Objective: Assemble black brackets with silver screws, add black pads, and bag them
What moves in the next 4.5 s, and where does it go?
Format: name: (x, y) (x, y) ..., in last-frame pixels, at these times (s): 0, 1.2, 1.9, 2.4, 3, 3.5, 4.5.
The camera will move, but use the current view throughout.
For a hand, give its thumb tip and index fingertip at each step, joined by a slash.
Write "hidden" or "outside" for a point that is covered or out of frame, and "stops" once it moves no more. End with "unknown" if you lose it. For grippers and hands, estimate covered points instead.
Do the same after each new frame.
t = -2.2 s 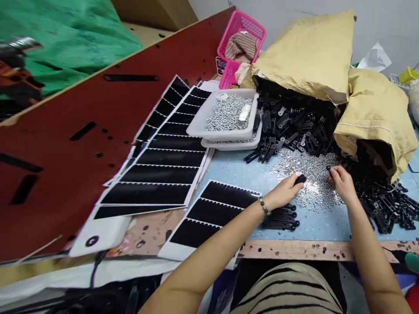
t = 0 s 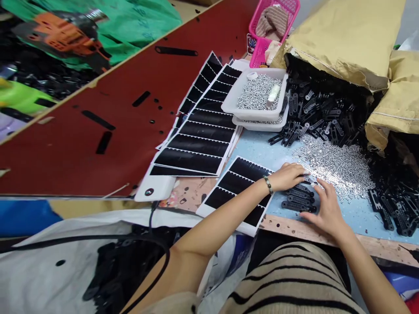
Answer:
left hand: (304, 179)/(309, 178) (342, 157)/(341, 152) (304, 187)/(304, 191) (307, 181)/(309, 176) (318, 149)/(321, 151) (321, 149)/(322, 152) (323, 147)/(325, 147)
right hand: (303, 208)/(310, 186) (339, 174)/(337, 170) (308, 182)/(306, 185) (328, 162)/(329, 157) (333, 157)/(329, 155) (327, 149)/(324, 151) (311, 192)/(308, 193)

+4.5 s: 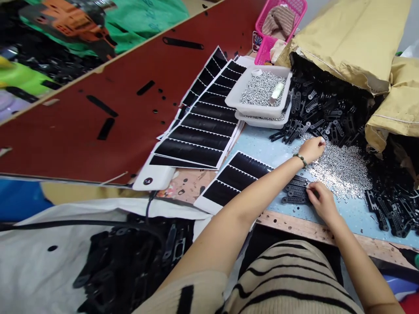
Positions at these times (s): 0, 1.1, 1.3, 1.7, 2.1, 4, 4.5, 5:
green electric screwdriver: (416, 260) (416, 260) (416, 260) (416, 260) (416, 260) (415, 242) (367, 186) (365, 168)
left hand: (323, 147)/(325, 147) (327, 154)/(329, 156) (328, 157)/(331, 160) (332, 155)/(331, 156) (306, 194)/(306, 196) (299, 211)/(301, 177) (299, 204)/(301, 176) (334, 186)/(339, 179)
right hand: (309, 190)/(306, 191) (331, 176)/(328, 178) (334, 175)/(331, 174) (338, 162)/(336, 164) (326, 186)/(324, 186) outside (346, 187)/(349, 165) (372, 178)/(356, 155)

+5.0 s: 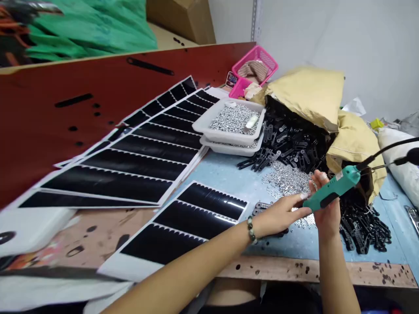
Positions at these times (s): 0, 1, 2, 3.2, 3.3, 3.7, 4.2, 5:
bunch of black brackets: (267, 215) (267, 215) (273, 226) stops
green electric screwdriver: (331, 189) (339, 198) (318, 201) (308, 208) (310, 208) (315, 212) (318, 216) (321, 225)
left hand: (309, 210)/(312, 203) (274, 290)/(287, 271) (275, 243)/(275, 208) (276, 242)/(276, 209) (276, 242)/(276, 208) (277, 241)/(277, 207) (278, 239)/(276, 207) (278, 237)/(277, 206)
right hand: (338, 196)/(324, 179) (314, 195)/(326, 185) (297, 200)/(294, 212) (288, 210)/(289, 203) (287, 210)/(287, 204) (293, 214)/(293, 209) (297, 218)/(299, 210) (301, 226)/(300, 221)

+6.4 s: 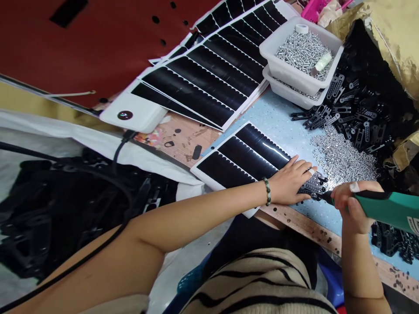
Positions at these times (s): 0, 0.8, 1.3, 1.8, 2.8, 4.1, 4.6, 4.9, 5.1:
green electric screwdriver: (386, 208) (400, 243) hidden hidden hidden hidden hidden hidden hidden
sheet of black adhesive pads: (241, 162) (241, 162) (241, 162) (246, 174) (253, 166) (255, 151) stops
strip of black pads: hidden hidden hidden hidden hidden (272, 200) (280, 214) (284, 213) (285, 211)
left hand: (311, 199)/(318, 170) (312, 198)/(318, 170) (270, 187)/(265, 155) unknown

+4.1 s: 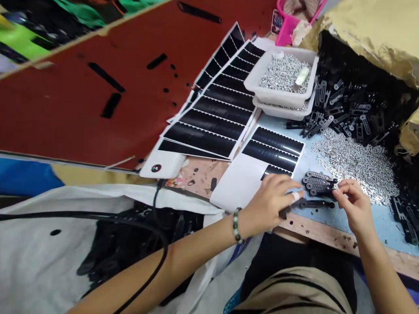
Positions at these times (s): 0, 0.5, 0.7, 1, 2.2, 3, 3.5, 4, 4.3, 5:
bunch of black brackets: (319, 183) (319, 183) (319, 183) (320, 184) (318, 191) (317, 194) (317, 194) (318, 193) (317, 188) (314, 195)
strip of black pads: (284, 212) (297, 223) (301, 222) (301, 220) (307, 214) (297, 211) (301, 209) (301, 205) (299, 205) (294, 205)
left hand: (296, 200)/(306, 195) (297, 215)/(310, 211) (300, 215)/(313, 209) (300, 215)/(313, 207) (306, 208)/(318, 200) (297, 205)/(312, 194) (298, 205)/(314, 193) (303, 202)/(315, 193) (299, 191)/(312, 189) (293, 203)/(309, 189)
right hand: (331, 190)/(333, 197) (323, 201)/(324, 209) (322, 202)/(326, 210) (322, 192)/(326, 180) (329, 193)/(327, 194) (328, 189)/(324, 190) (326, 189)/(325, 190) (325, 189)/(329, 187) (310, 196)/(306, 193) (320, 183)/(317, 185)

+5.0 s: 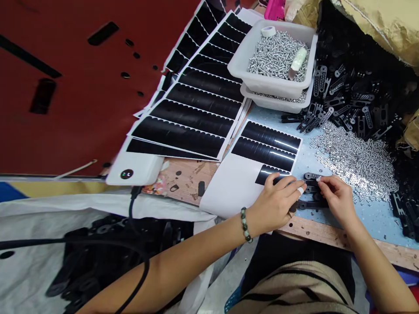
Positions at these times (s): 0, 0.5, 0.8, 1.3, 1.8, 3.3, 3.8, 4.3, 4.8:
bunch of black brackets: (312, 192) (313, 191) (314, 187) (311, 189) (316, 192) (326, 190) (329, 190) (317, 206) (323, 214)
left hand: (293, 204)/(309, 190) (296, 202)/(310, 189) (298, 193)/(316, 187) (294, 191)/(315, 175) (295, 198)/(311, 182) (317, 203)/(325, 180) (327, 206)/(327, 179) (316, 193)/(315, 186) (313, 206)/(334, 185)
right hand: (320, 183)/(317, 184) (319, 182)/(321, 181) (309, 195)/(304, 191) (309, 192)/(303, 188) (324, 172)/(325, 174) (315, 210)/(314, 191) (351, 208)/(354, 187) (332, 183)/(325, 188) (328, 206)/(321, 197)

